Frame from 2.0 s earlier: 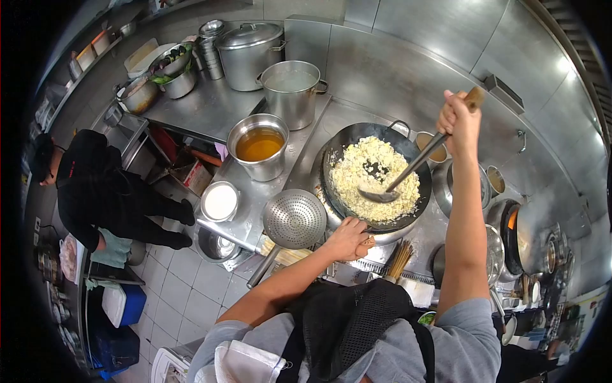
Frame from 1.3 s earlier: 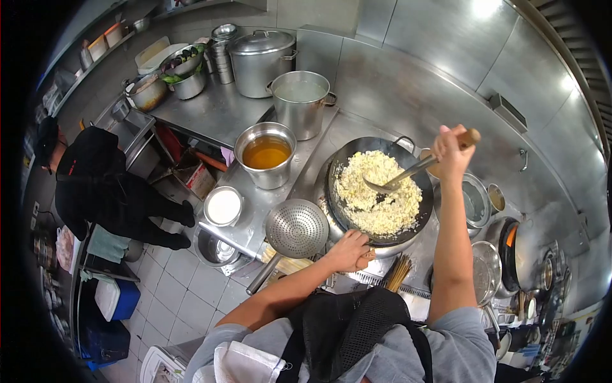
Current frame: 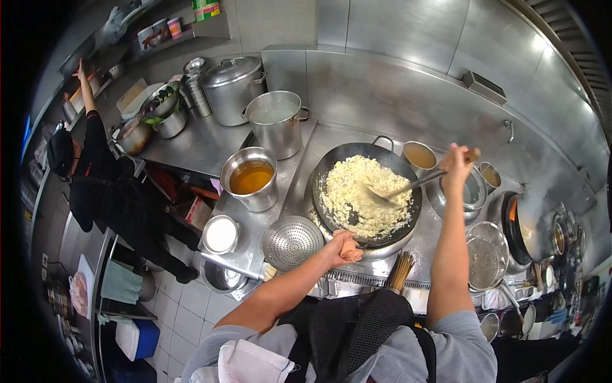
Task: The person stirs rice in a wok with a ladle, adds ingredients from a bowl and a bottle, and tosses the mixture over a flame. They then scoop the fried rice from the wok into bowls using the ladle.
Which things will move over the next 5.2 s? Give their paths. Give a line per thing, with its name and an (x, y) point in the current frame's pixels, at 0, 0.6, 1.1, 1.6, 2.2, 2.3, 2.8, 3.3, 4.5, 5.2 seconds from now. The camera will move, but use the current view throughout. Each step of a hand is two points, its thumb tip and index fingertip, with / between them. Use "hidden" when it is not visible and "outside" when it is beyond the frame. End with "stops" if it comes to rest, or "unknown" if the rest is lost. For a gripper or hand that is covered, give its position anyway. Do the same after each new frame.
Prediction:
black wok: (367, 194) (367, 215) (367, 208) (367, 199) (364, 194) (365, 195) (368, 193) (364, 194) (356, 192) (365, 197)
metal ladle with wooden handle: (419, 182) (397, 185) (404, 202) (442, 178) (384, 172) (389, 176) (409, 162) (368, 182) (364, 234) (379, 183)
folded orange cloth: (349, 250) (335, 273) (342, 260) (346, 249) stops
left hand: (355, 234)/(354, 236) (339, 271)/(339, 273) (346, 251)/(345, 252) (348, 235)/(348, 237) stops
right hand: (455, 141)/(458, 155) (404, 132)/(410, 148) (408, 103)/(421, 124) (484, 79)/(493, 101) (396, 126)/(404, 141) (386, 131)/(394, 141) (400, 108)/(411, 119) (378, 140)/(384, 151) (383, 292)/(390, 284) (384, 119)/(392, 133)

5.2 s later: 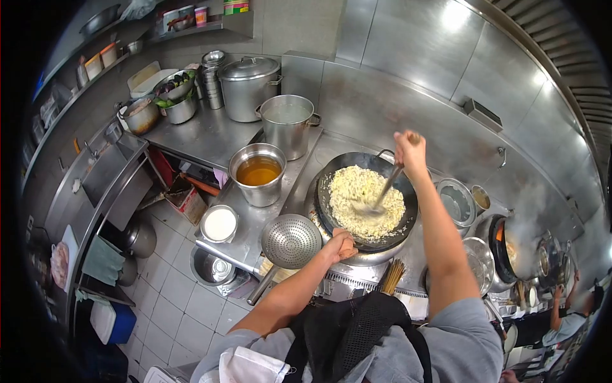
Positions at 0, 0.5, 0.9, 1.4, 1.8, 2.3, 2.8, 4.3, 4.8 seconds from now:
black wok: (368, 200) (371, 201) (371, 201) (372, 198) (368, 210) (369, 210) (361, 216) (369, 197) (367, 197)
metal ladle with wooden handle: (389, 182) (411, 177) (422, 175) (449, 175) (421, 184) (422, 179) (415, 186) (407, 168) (406, 192)
folded orange cloth: (345, 245) (329, 260) (338, 248) (347, 245) (344, 270) (339, 265) (328, 280) (356, 258) (355, 260)
left hand: (351, 232)/(351, 236) (336, 248)/(336, 251) (347, 239)/(346, 240) (353, 229)/(354, 234) (350, 253)/(349, 253) (341, 255)/(342, 257) (338, 265)/(339, 264) (356, 260)/(357, 250) (356, 262)/(356, 250)
right hand: (399, 128)/(405, 140) (439, 111)/(444, 127) (440, 122)/(446, 136) (493, 138)/(494, 153) (465, 118)/(467, 136) (444, 102)/(452, 117) (435, 140)/(441, 156) (422, 120)/(430, 132) (415, 147)/(422, 158)

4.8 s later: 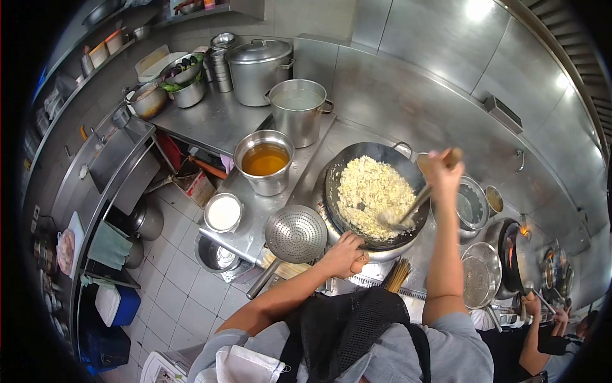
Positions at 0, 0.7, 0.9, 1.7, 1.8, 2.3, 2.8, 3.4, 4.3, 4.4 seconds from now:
metal ladle with wooden handle: (421, 198) (418, 159) (393, 174) (405, 171) (414, 170) (396, 184) (440, 179) (390, 181) (413, 177) (422, 178)
right hand: (434, 148)/(441, 162) (437, 110)/(444, 126) (401, 122)/(408, 131) (413, 113)/(421, 121) (418, 110)/(425, 121) (402, 141)/(405, 151) (485, 142)/(486, 150) (411, 140)/(416, 151) (450, 135)/(455, 147) (452, 125)/(460, 141)

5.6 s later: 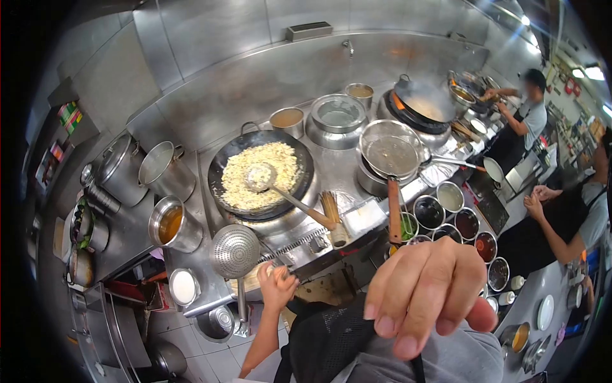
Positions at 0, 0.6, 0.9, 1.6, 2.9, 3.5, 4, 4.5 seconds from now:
black wok: (258, 172) (258, 172) (258, 172) (258, 172) (258, 172) (259, 173) (257, 196) (256, 176)
metal ladle with wooden handle: (290, 198) (290, 198) (290, 198) (281, 201) (267, 188) (300, 190) (281, 195) (292, 209)
folded orange cloth: hidden (303, 358) (298, 351) (257, 309) (266, 259) (265, 218) (269, 258) (263, 225)
left hand: (296, 279)/(282, 268) (316, 351)/(301, 349) (312, 345)/(297, 346) (255, 305)/(265, 292) (261, 252)/(262, 248) (256, 205)/(260, 206) (266, 240)/(271, 243) (256, 216)/(257, 216)
right hand: (486, 320)/(437, 326) (559, 317)/(539, 345) (562, 325)/(539, 353) (314, 199)/(310, 210) (296, 199)/(288, 189) (338, 224)/(332, 209) (311, 223)/(303, 206) (322, 230)/(312, 214)

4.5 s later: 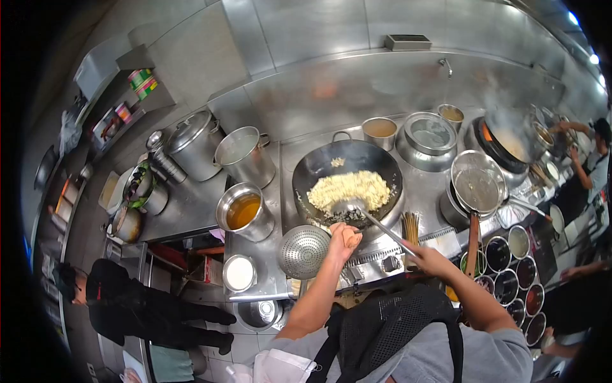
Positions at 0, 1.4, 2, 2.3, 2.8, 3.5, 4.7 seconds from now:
metal ladle with wooden handle: (384, 229) (375, 179) (355, 200) (382, 209) (384, 209) (380, 210) (354, 181)
folded orange cloth: (349, 237) (343, 227) (343, 227) (345, 229) (354, 255) (349, 262) (363, 238)
left hand: (343, 227)/(344, 227) (341, 215)/(345, 218) (340, 215)/(343, 217) (341, 217)/(344, 218) (353, 245)/(355, 245) (350, 252)/(351, 251) (371, 244)/(360, 230)
right hand: (410, 256)/(404, 238) (378, 199)/(380, 183) (385, 223)/(378, 205) (412, 242)/(406, 222) (412, 241)/(406, 223) (406, 245)/(402, 227) (376, 211)/(372, 196)

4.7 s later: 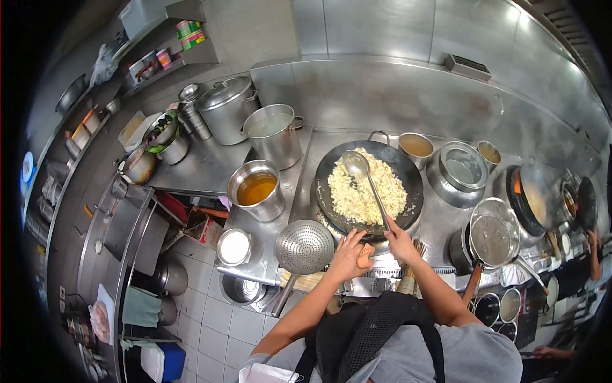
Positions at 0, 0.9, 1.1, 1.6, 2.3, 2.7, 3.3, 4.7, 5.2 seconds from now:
black wok: (369, 190) (370, 189) (370, 189) (367, 192) (365, 212) (372, 198) (371, 191) (366, 188) (366, 188)
metal ladle with wooden handle: (376, 196) (383, 234) (422, 240) (388, 223) (395, 236) (405, 267) (402, 213) (399, 217) (406, 230)
folded orange cloth: (365, 256) (343, 261) (332, 269) (356, 241) (342, 282) (349, 248) (352, 241) (304, 275) (344, 246)
left hand: (371, 265)/(365, 247) (356, 265)/(351, 254) (338, 260)/(339, 260) (359, 224)/(359, 227) (347, 264)/(350, 264) (350, 235)/(351, 239) (353, 225)/(354, 229) (311, 272)/(313, 265) (346, 234)/(348, 234)
right hand: (388, 233)/(388, 217) (420, 273)/(416, 252) (453, 281)/(450, 260) (407, 267)/(407, 247) (414, 283)/(413, 264) (428, 309)/(428, 288) (413, 281)/(420, 252) (417, 258)/(417, 239) (423, 270)/(421, 252)

